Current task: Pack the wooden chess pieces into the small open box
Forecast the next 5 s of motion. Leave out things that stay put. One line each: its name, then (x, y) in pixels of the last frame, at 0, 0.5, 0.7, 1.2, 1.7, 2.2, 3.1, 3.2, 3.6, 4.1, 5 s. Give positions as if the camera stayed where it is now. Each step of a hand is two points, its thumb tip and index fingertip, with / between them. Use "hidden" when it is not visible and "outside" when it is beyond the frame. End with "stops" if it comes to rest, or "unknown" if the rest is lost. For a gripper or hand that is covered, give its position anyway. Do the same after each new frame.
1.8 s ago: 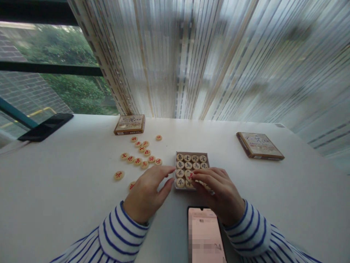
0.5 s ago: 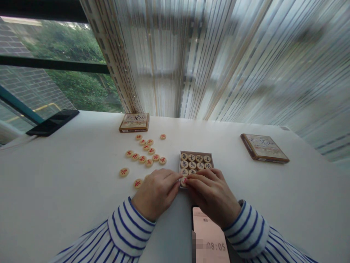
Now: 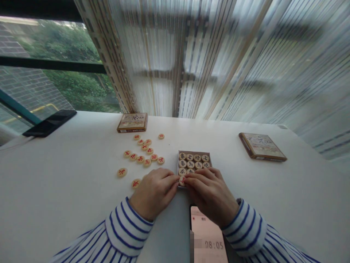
round wooden chess piece with red character: hidden hidden (147, 178) (147, 178) (147, 178) (150, 177) (171, 181) (177, 185) (182, 188) (183, 189) (193, 181)
round wooden chess piece with red character: (136, 183) (136, 183) (136, 183) (136, 183) (135, 176) stops
left hand: (177, 183)/(181, 181) (170, 176)/(172, 177) (159, 168)/(159, 170) (135, 179)/(135, 172) (134, 181)/(140, 177) (149, 179)/(149, 179) (171, 187)/(171, 175) (176, 191)/(176, 179) (181, 196)/(180, 182) (182, 195)/(181, 181) (174, 186)/(177, 183)
right hand: (187, 186)/(183, 184) (192, 183)/(187, 179) (194, 183)/(188, 178) (196, 183)/(189, 178) (187, 184)/(180, 180) (186, 185)/(178, 181) (193, 187)/(184, 182) (191, 189)/(184, 183) (188, 193)/(183, 185) (187, 196)/(183, 183) (196, 182)/(194, 177)

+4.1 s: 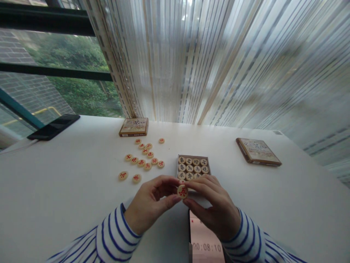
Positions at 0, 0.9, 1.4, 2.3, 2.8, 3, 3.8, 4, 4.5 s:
round wooden chess piece with red character: (183, 191) (192, 184) stops
left hand: (181, 197)/(180, 184) (174, 189)/(177, 187) (176, 192)/(181, 186) (177, 193)/(183, 184) (175, 191)/(181, 182) (166, 178)/(169, 172) (149, 166)/(153, 159) stops
right hand: (186, 198)/(183, 186) (195, 186)/(193, 180) (196, 188)/(190, 184) (192, 186)/(190, 185) (194, 185)/(191, 181) (198, 182)/(194, 177) (169, 170)/(170, 163) (159, 167)/(165, 161) (161, 166)/(164, 163)

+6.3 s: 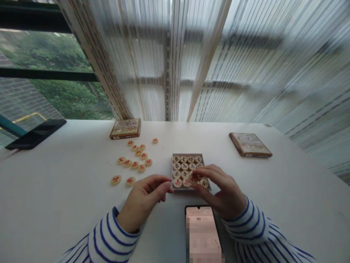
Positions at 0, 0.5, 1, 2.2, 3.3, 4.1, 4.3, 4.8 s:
right hand: (195, 185)/(192, 175) (200, 184)/(197, 178) (199, 186)/(196, 182) (198, 184)/(194, 178) (191, 184)/(186, 182) (212, 167)/(208, 163) (209, 169)/(206, 164) (205, 173)/(201, 169)

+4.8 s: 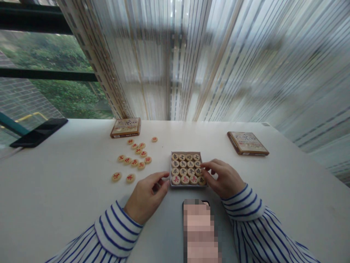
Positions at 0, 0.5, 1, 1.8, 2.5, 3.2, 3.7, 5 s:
round wooden chess piece with red character: (135, 162) (135, 162) (135, 162) (135, 162) (135, 162) (135, 161) (156, 143) (203, 166)
left hand: (168, 181)/(169, 175) (168, 182)/(170, 176) (166, 181)/(168, 183) (123, 167)/(127, 165) (113, 156)/(119, 155) (109, 156)/(115, 154) (109, 156)/(115, 155) (175, 170)/(178, 173)
right hand: (203, 170)/(199, 167) (197, 177)/(193, 175) (199, 173)/(194, 170) (188, 166)/(184, 163) (140, 164)/(141, 159) (132, 163)/(137, 160) (156, 149)/(154, 142) (206, 171)/(204, 164)

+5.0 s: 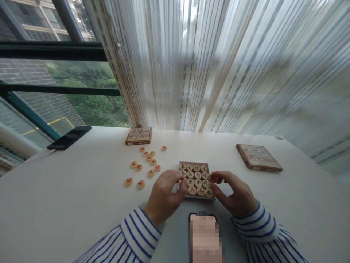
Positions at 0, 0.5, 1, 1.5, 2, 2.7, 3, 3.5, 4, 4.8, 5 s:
round wooden chess piece with red character: (211, 178) (212, 183) (210, 190) stops
left hand: (184, 180)/(186, 183) (177, 177)/(177, 183) (177, 178)/(177, 183) (177, 179)/(177, 183) (179, 180)/(179, 184) (181, 183)/(182, 183) (183, 186)/(184, 183) (184, 187)/(185, 183) (184, 187)/(185, 182) (179, 181)/(181, 182) (178, 184)/(181, 183)
right hand: (214, 184)/(213, 176) (216, 188)/(211, 181) (213, 195)/(208, 188) (213, 196)/(209, 190) (213, 198)/(209, 190) (209, 192)/(207, 184) (203, 192)/(201, 186) (204, 193)/(200, 187) (213, 193)/(209, 188) (221, 183)/(218, 181) (220, 182)/(216, 180)

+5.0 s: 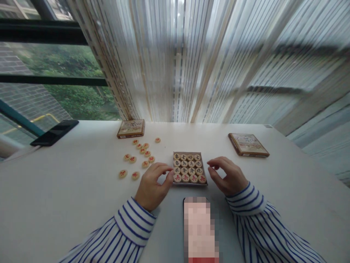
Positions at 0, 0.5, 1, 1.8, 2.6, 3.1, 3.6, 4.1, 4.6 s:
round wooden chess piece with red character: (122, 174) (122, 174) (121, 174) (164, 177) (177, 176) (183, 166) (178, 168) stops
left hand: (171, 172)/(174, 172) (139, 186)/(142, 181) (124, 175)/(123, 168) (168, 183)/(165, 176) (172, 180)/(175, 173) (167, 174)/(171, 168) stops
right hand: (211, 168)/(208, 166) (195, 175)/(191, 174) (170, 182)/(164, 183) (182, 177)/(178, 175) (180, 179)/(176, 171) (184, 167)/(181, 164) (179, 169)/(177, 168) stops

